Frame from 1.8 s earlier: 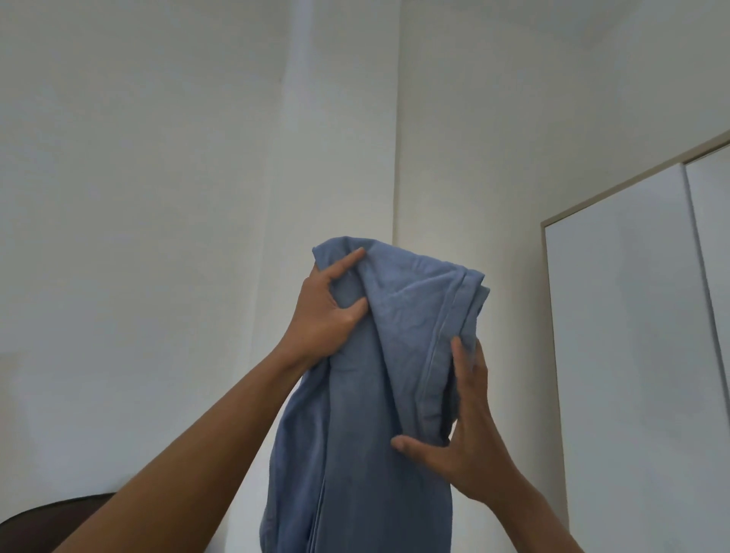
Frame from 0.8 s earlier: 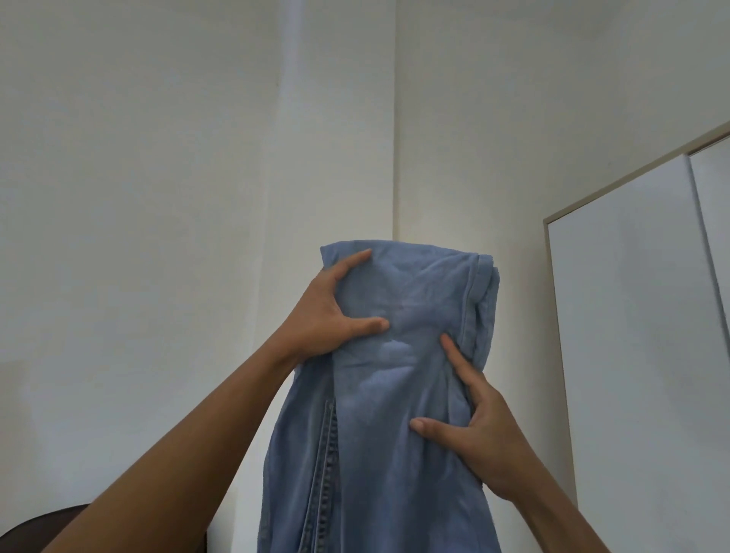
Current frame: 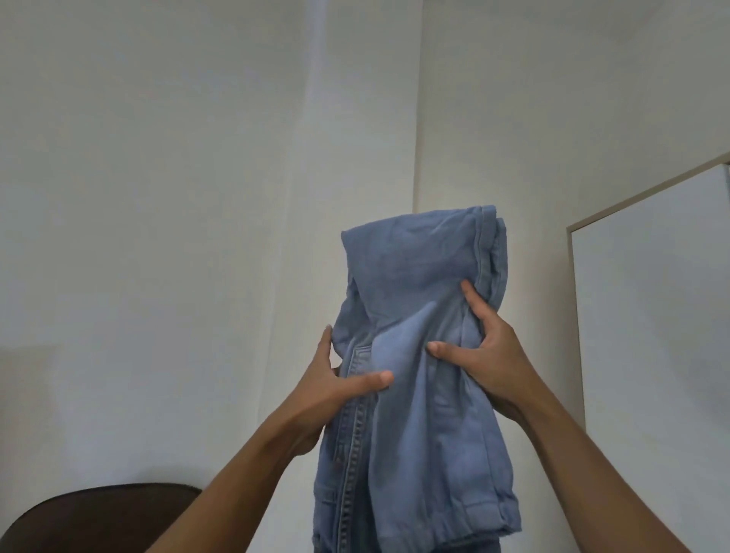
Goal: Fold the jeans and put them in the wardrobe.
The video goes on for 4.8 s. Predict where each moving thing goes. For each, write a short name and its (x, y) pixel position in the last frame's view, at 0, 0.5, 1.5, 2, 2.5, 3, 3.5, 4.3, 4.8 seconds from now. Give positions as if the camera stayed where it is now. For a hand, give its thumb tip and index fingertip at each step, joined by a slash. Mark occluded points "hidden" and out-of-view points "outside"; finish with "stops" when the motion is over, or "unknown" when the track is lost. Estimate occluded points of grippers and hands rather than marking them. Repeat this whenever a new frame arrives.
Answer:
light blue jeans: (416, 376) (422, 431) (417, 433) (395, 408) (398, 404) (391, 398) (402, 421) (442, 501) outside
left hand: (395, 380)/(346, 319) (387, 360)/(323, 303) (398, 405)/(351, 352) (382, 369)/(334, 294) (366, 368)/(356, 311) (357, 364)/(320, 289) (357, 351)/(342, 343) (409, 464)/(375, 439) (687, 530)/outside
right hand: (427, 342)/(460, 278) (456, 345)/(466, 308) (448, 353)/(472, 304) (455, 381)/(486, 315) (472, 360)/(474, 339) (439, 389)/(455, 359) (432, 392)/(448, 368) (502, 505)/(490, 497) outside

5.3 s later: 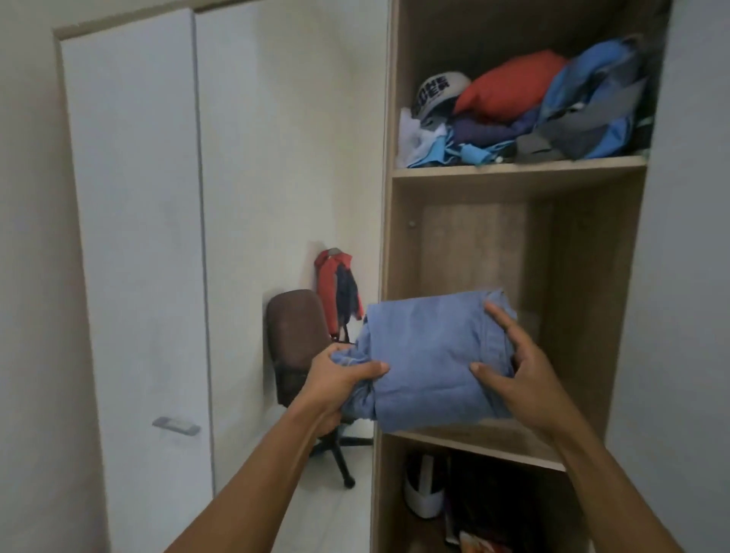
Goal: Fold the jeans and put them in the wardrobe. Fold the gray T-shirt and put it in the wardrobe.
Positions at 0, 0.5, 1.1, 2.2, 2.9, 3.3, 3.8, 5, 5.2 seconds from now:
light blue jeans: (431, 360) (491, 355) (488, 394) (481, 378) (481, 375) (475, 368) (477, 360) (495, 367) (495, 367)
left hand: (386, 370)/(368, 368) (457, 360)/(442, 346) (468, 366)/(459, 364) (443, 358)/(433, 345) (470, 365)/(465, 352) (472, 364)/(467, 355) (474, 355)/(469, 346) (444, 459)/(422, 451) outside/(318, 541)
right hand: (465, 364)/(481, 302) (517, 355)/(529, 325) (508, 369)/(516, 364) (514, 369)/(523, 362) (518, 366)/(505, 362) (486, 367)/(492, 358) (488, 361)/(495, 351) (473, 454)/(471, 435) (399, 550)/(397, 520)

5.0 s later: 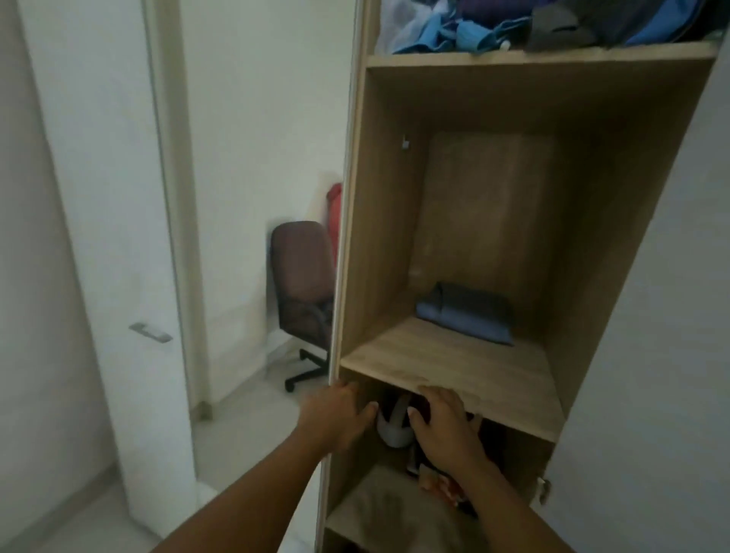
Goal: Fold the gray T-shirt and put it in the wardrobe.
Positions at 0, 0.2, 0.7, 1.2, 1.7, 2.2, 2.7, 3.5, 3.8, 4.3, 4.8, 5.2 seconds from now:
left hand: (378, 402)/(362, 390) (254, 482)/(233, 459) unknown
right hand: (412, 401)/(418, 382) (310, 480)/(319, 452) outside unknown

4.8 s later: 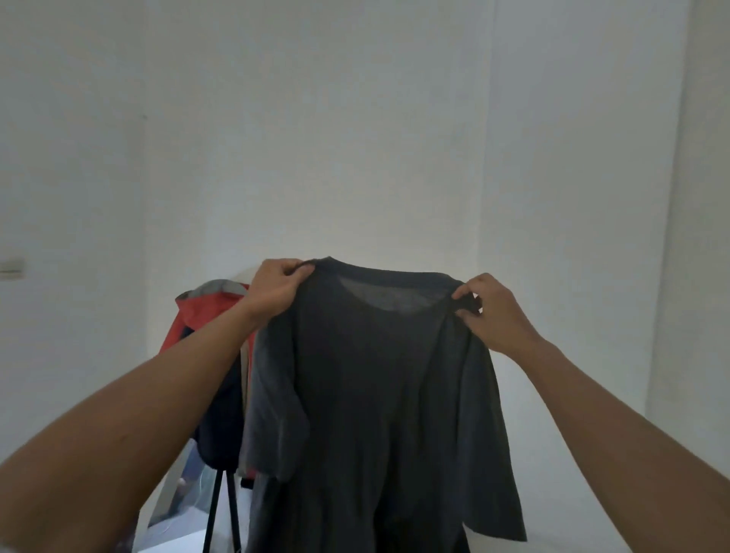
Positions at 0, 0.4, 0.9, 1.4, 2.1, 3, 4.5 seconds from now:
dark gray printed T-shirt: (376, 416) (387, 427) (391, 413) (382, 411) (376, 393) (374, 403) (357, 400)
left hand: (310, 265)/(318, 274) (284, 277)/(301, 277) (317, 278)/(312, 279) (291, 268)/(305, 269) (320, 266)/(333, 245) (315, 261)/(332, 243) (319, 264)/(301, 249)
right hand: (460, 311)/(454, 302) (495, 290)/(478, 284) (469, 298)/(488, 305) (469, 297)/(472, 301) (442, 277)/(449, 251) (448, 258)/(438, 247) (417, 270)/(439, 267)

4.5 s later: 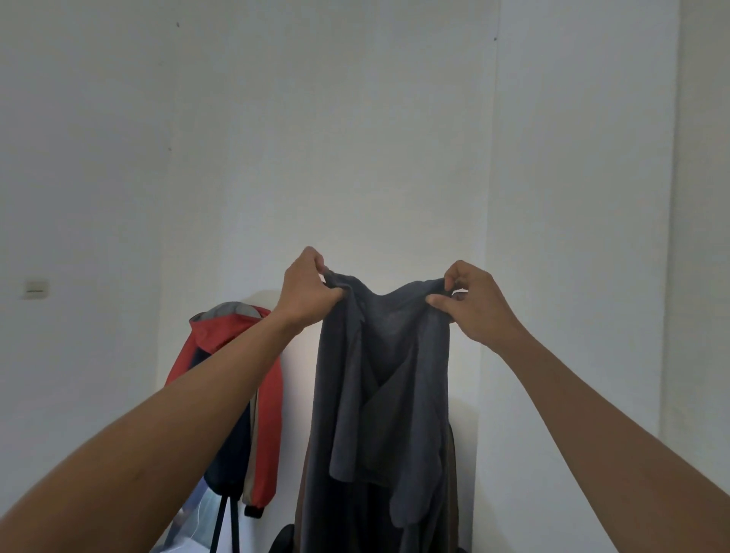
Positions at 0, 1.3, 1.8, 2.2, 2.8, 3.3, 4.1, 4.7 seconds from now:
dark gray printed T-shirt: (382, 416) (381, 416) (382, 419) (375, 417) (372, 453) outside outside outside
left hand: (340, 290)/(323, 276) (347, 296)/(347, 273) (353, 307)/(351, 280) (349, 311)/(346, 281) (341, 340)/(343, 311) (359, 455)/(365, 430) outside/(361, 547) outside
right hand: (431, 298)/(451, 295) (434, 286)/(430, 286) (435, 282)/(429, 275) (428, 306)/(427, 293) (413, 346)/(423, 322) (413, 457)/(424, 438) outside outside

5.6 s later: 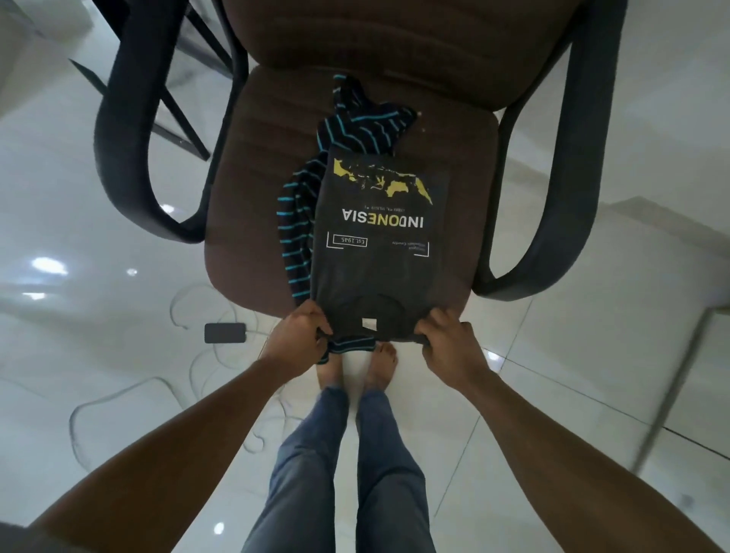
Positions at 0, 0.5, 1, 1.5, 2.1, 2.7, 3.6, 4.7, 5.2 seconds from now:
dark gray printed T-shirt: (379, 249) (377, 246) (377, 249) (380, 232) (380, 233) (463, 209) hidden hidden hidden
left hand: (325, 339)/(326, 329) (334, 219)/(322, 213) (346, 152)/(344, 162) (349, 205)/(326, 196) (351, 232)/(320, 209) (398, 152)/(415, 31) unknown
right hand: (421, 349)/(420, 336) (427, 242)/(432, 232) (433, 175)/(432, 176) (431, 205)/(429, 217) (404, 239)/(444, 209) (559, 200)/(629, 78) unknown

